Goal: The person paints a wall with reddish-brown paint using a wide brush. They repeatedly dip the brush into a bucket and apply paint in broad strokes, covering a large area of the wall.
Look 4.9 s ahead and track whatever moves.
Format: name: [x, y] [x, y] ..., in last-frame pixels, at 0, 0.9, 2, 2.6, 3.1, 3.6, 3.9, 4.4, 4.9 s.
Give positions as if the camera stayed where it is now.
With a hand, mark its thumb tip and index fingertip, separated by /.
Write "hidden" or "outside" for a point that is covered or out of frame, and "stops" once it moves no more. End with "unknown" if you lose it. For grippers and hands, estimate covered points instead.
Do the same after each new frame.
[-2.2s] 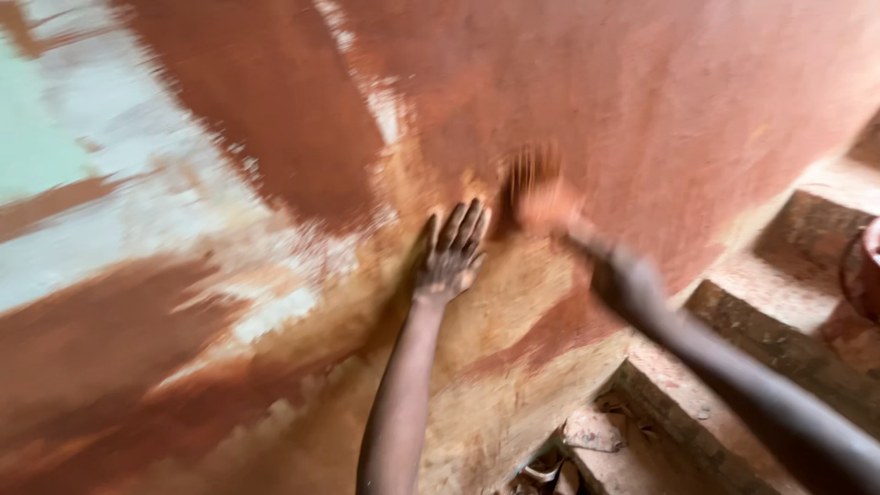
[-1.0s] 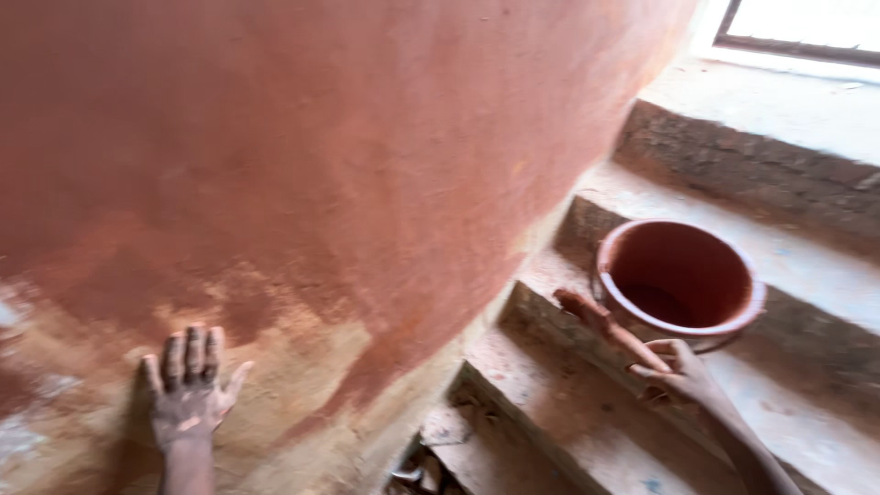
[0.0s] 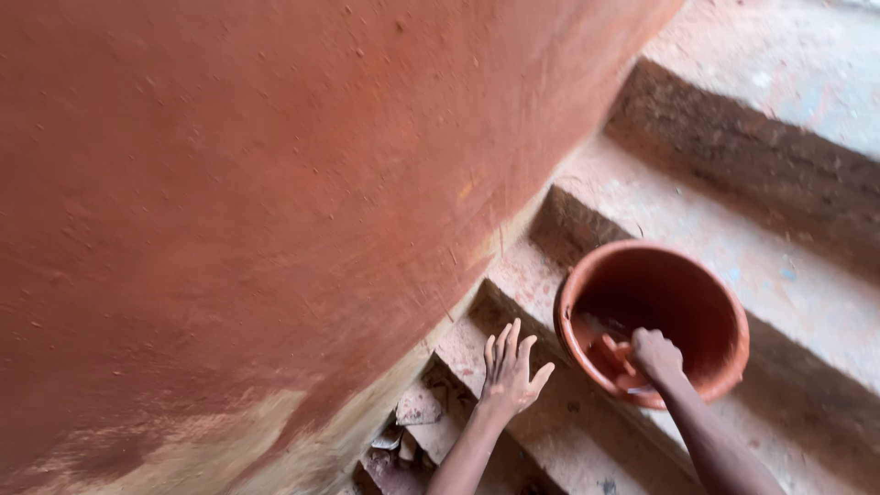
wide paintbrush: [622, 357] hidden hidden hidden hidden hidden hidden outside outside
left hand: [549, 369]/[530, 337] [532, 311]/[505, 288] unknown
right hand: [629, 351]/[637, 346] [724, 234]/[706, 237] unknown

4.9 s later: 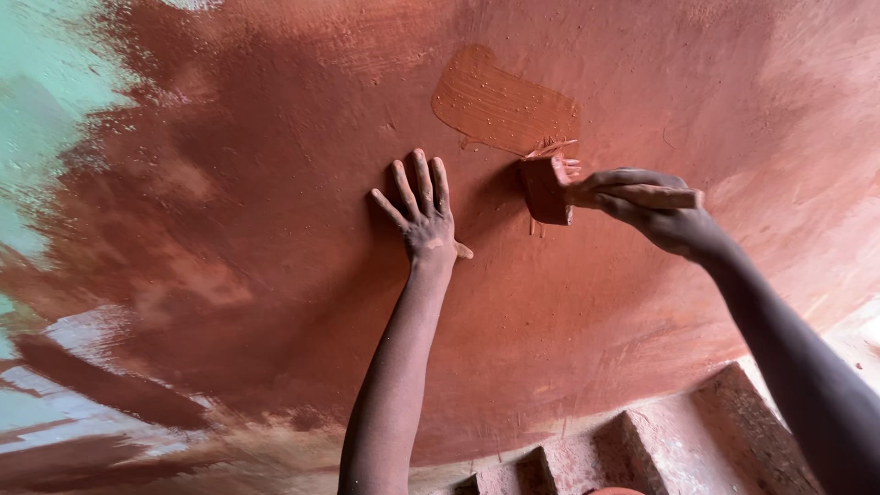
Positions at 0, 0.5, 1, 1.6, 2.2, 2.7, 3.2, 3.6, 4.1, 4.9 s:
wide paintbrush: [575, 194] [625, 231] [624, 226] [619, 259] [609, 252] [596, 273] [645, 229] [631, 224] [673, 189] [574, 232]
right hand: [603, 202]/[589, 187] [665, 264]/[664, 245] [623, 260]/[624, 245] [610, 289]/[616, 272] [610, 290]/[611, 275] [602, 322]/[600, 298] [617, 262]/[627, 247] [632, 258]/[640, 245] [663, 217]/[671, 202] [619, 285]/[597, 274]

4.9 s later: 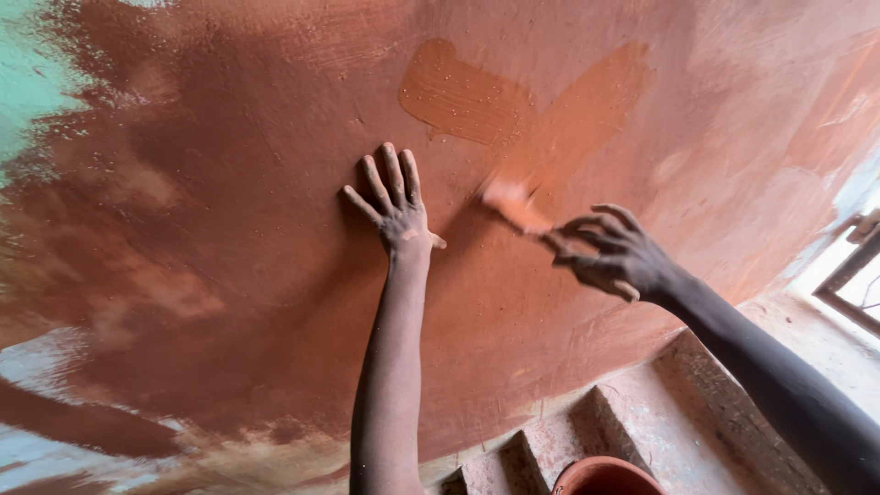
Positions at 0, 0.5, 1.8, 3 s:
wide paintbrush: [531, 223] [538, 226] [554, 216] [689, 95]
right hand: [575, 269]/[555, 261] [579, 264]/[566, 255] [566, 256]/[556, 239] [672, 143]/[674, 123]

